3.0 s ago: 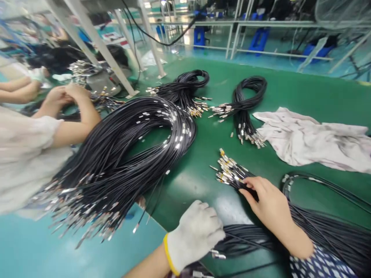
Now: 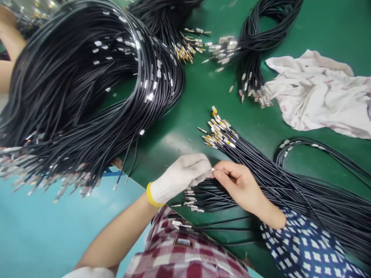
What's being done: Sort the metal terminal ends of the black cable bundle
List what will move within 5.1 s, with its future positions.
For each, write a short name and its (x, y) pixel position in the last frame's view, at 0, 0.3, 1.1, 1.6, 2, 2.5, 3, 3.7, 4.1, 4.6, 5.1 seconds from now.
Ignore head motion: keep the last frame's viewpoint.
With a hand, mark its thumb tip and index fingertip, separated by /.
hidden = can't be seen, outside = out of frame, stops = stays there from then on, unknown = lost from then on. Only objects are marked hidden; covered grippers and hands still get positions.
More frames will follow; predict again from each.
black cable with metal terminal: hidden hidden hidden hidden hidden hidden hidden hidden (239, 153) (214, 180) (196, 175)
left hand: (210, 163)/(205, 174) (212, 164)/(205, 176) (214, 164)/(204, 175) (219, 162)/(207, 176) (218, 160)/(206, 173) (218, 161)/(207, 174) (220, 164)/(207, 175) (214, 180)/(214, 172) (217, 203)/(219, 196) (205, 186)/(202, 189) (182, 169)/(184, 179)

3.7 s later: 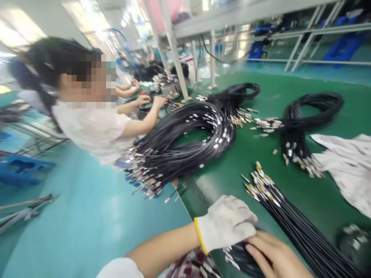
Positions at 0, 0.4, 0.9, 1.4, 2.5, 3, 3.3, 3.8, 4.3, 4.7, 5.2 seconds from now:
black cable with metal terminal: hidden (282, 213) (258, 226) (237, 216) (239, 215) (241, 214) (241, 213) (241, 214) (240, 211) hidden hidden
black cable with metal terminal: hidden hidden hidden hidden hidden hidden hidden hidden hidden (291, 211) (309, 220)
left hand: (255, 231)/(253, 223) (257, 262)/(258, 255) (244, 233)/(240, 236) (226, 206)/(226, 215) (235, 207)/(235, 214) (243, 208)/(235, 217) (241, 206)/(234, 216) (241, 206)/(234, 218) (236, 202)/(232, 214) (244, 236)/(241, 240) (243, 237)/(242, 243)

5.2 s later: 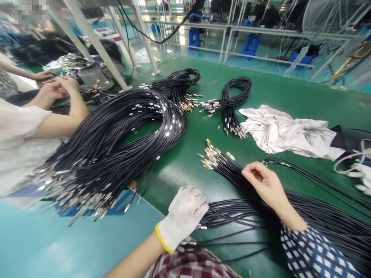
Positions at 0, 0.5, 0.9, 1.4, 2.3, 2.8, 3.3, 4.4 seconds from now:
black cable with metal terminal: (241, 168) (213, 198) (204, 197) (201, 198) (202, 198) (202, 198) (202, 197) hidden
left hand: (205, 201)/(206, 206) (196, 185)/(197, 196) (195, 190)/(193, 201) (195, 192)/(194, 202) (200, 191)/(196, 204) (201, 191)/(196, 205) (201, 191)/(197, 205) (205, 198)/(207, 203)
right hand: (241, 170)/(243, 174) (219, 198)/(224, 206) (205, 198)/(205, 202) (202, 198)/(205, 212) (201, 198)/(204, 209) (202, 198)/(205, 208) (202, 197)/(205, 209) (230, 178)/(233, 181)

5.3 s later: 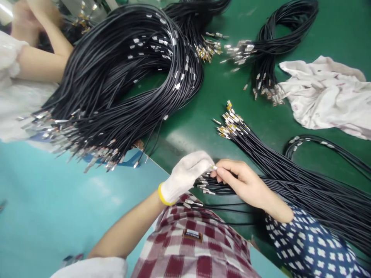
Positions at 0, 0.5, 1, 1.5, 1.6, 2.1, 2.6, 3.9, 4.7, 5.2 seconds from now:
black cable with metal terminal: hidden hidden hidden hidden hidden hidden hidden hidden (251, 143) (234, 161)
left hand: (209, 161)/(212, 171) (210, 161)/(207, 171) (210, 160)/(207, 171) (213, 157)/(209, 170) (214, 157)/(209, 170) (216, 157)/(209, 169) (217, 158)/(209, 171) (217, 159)/(209, 172) (215, 169)/(220, 163) (213, 152)/(214, 159)
right hand: (216, 169)/(214, 180) (214, 168)/(214, 179) (212, 167)/(214, 180) (213, 164)/(214, 177) (213, 164)/(215, 177) (214, 163)/(217, 176) (214, 163)/(217, 176) (214, 164)/(215, 178) (244, 146)/(248, 147) (242, 164)/(242, 167)

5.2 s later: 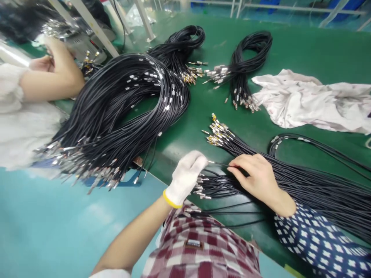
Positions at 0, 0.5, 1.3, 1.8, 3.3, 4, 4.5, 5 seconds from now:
black cable with metal terminal: (221, 164) (210, 165) (206, 165) (207, 162) hidden hidden hidden hidden
black cable with metal terminal: hidden hidden hidden hidden (224, 163) (215, 168) (211, 165) (209, 165)
left hand: (201, 158)/(204, 165) (202, 161)/(203, 169) (202, 163)/(203, 172) (203, 159)/(207, 161) (209, 162)/(210, 168) (206, 168)/(208, 174) (205, 163)/(207, 174) (205, 166)/(204, 175)
right hand: (229, 166)/(230, 168) (209, 165)/(208, 174) (206, 165)/(208, 176) (206, 162)/(206, 173) (232, 161)/(233, 163) (217, 169)/(217, 171) (213, 166)/(215, 172) (211, 165)/(213, 172)

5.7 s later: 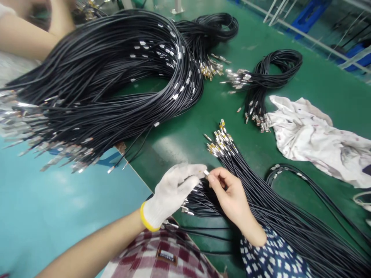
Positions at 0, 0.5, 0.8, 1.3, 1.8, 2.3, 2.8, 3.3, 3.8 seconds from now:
black cable with metal terminal: (208, 175) (212, 192) (211, 198) (213, 204) (214, 201) (215, 199) (217, 198) stops
left hand: (195, 175)/(205, 171) (203, 182)/(211, 184) (206, 189)/(212, 194) (209, 191)/(214, 201) (211, 190)/(215, 196) (210, 190)/(217, 196) (211, 190)/(216, 202) (211, 190)/(220, 198) (212, 190)/(220, 197)
right hand: (209, 175)/(211, 184) (214, 192)/(215, 206) (212, 201)/(215, 215) (212, 208)/(211, 211) (213, 203)/(217, 216) (215, 202)/(221, 216) (215, 201)/(215, 213) (216, 200)/(218, 213) (218, 199)/(216, 210)

